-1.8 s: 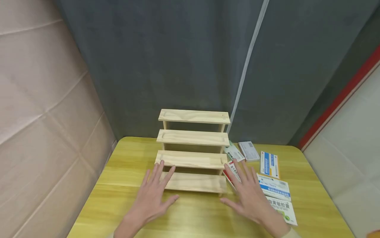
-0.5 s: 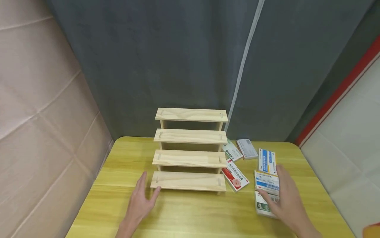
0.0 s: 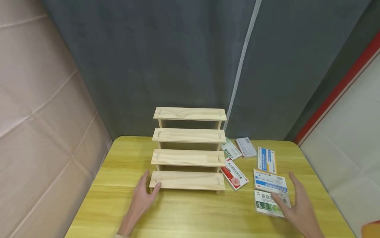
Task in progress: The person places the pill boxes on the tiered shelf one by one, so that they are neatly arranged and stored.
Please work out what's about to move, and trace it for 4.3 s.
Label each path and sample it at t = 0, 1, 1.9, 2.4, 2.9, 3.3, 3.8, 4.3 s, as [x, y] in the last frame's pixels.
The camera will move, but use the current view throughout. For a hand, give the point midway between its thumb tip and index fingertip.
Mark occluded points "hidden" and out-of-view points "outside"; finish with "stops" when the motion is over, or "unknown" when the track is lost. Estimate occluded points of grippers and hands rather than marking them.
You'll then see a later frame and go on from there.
white pill box with green picture strip: [271, 204] [271, 204] [271, 201] [270, 201] [267, 199] [267, 199] [267, 195] [261, 184]
right hand: [284, 184] [286, 203] [282, 208] [282, 209] [282, 210] [282, 211] [283, 208] [282, 198]

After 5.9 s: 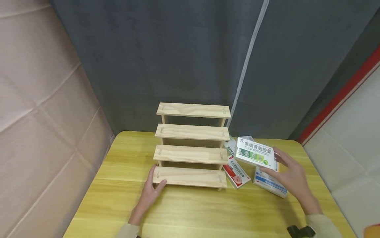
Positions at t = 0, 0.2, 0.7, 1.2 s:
white pill box with green picture strip: [256, 153] [252, 149] [242, 138] [230, 124]
right hand: [270, 159] [266, 155] [256, 142] [244, 128]

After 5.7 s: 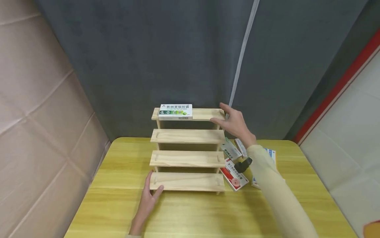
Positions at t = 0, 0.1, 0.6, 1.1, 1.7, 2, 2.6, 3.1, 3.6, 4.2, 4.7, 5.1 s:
right hand: [216, 112] [220, 113] [233, 121] [241, 135] [245, 151] [245, 160] [242, 173] [239, 182] [239, 184] [241, 185] [243, 185] [244, 187]

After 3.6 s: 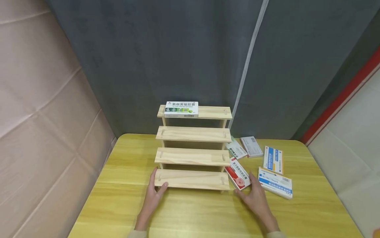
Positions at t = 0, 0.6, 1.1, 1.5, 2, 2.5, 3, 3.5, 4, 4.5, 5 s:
red and white pill box: [238, 173] [238, 174] [239, 173] [240, 175] [240, 174] [244, 171] [251, 168] [257, 163] [257, 157] [254, 145] [250, 138]
right hand: [244, 184] [246, 185] [248, 185] [249, 187] [250, 187] [254, 184] [261, 182] [266, 179] [266, 172] [265, 160] [261, 150]

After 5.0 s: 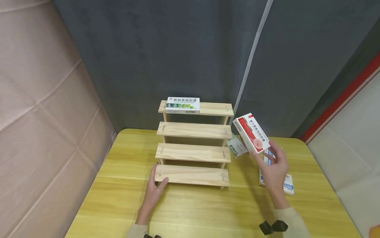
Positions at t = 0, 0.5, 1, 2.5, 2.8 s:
red and white pill box: [252, 134] [248, 128] [243, 119] [222, 105] [220, 104]
right hand: [263, 147] [261, 140] [258, 129] [237, 105] [235, 103]

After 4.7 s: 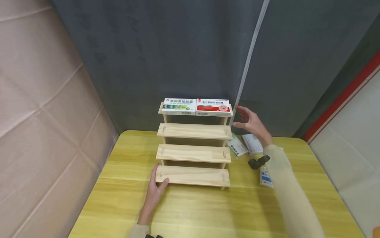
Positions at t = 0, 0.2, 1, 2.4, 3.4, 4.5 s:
small white pill box with green end: [237, 146] [237, 146] [237, 146] [236, 145] [239, 146] [246, 145]
right hand: [236, 115] [238, 118] [245, 130] [239, 149] [244, 153] [256, 153]

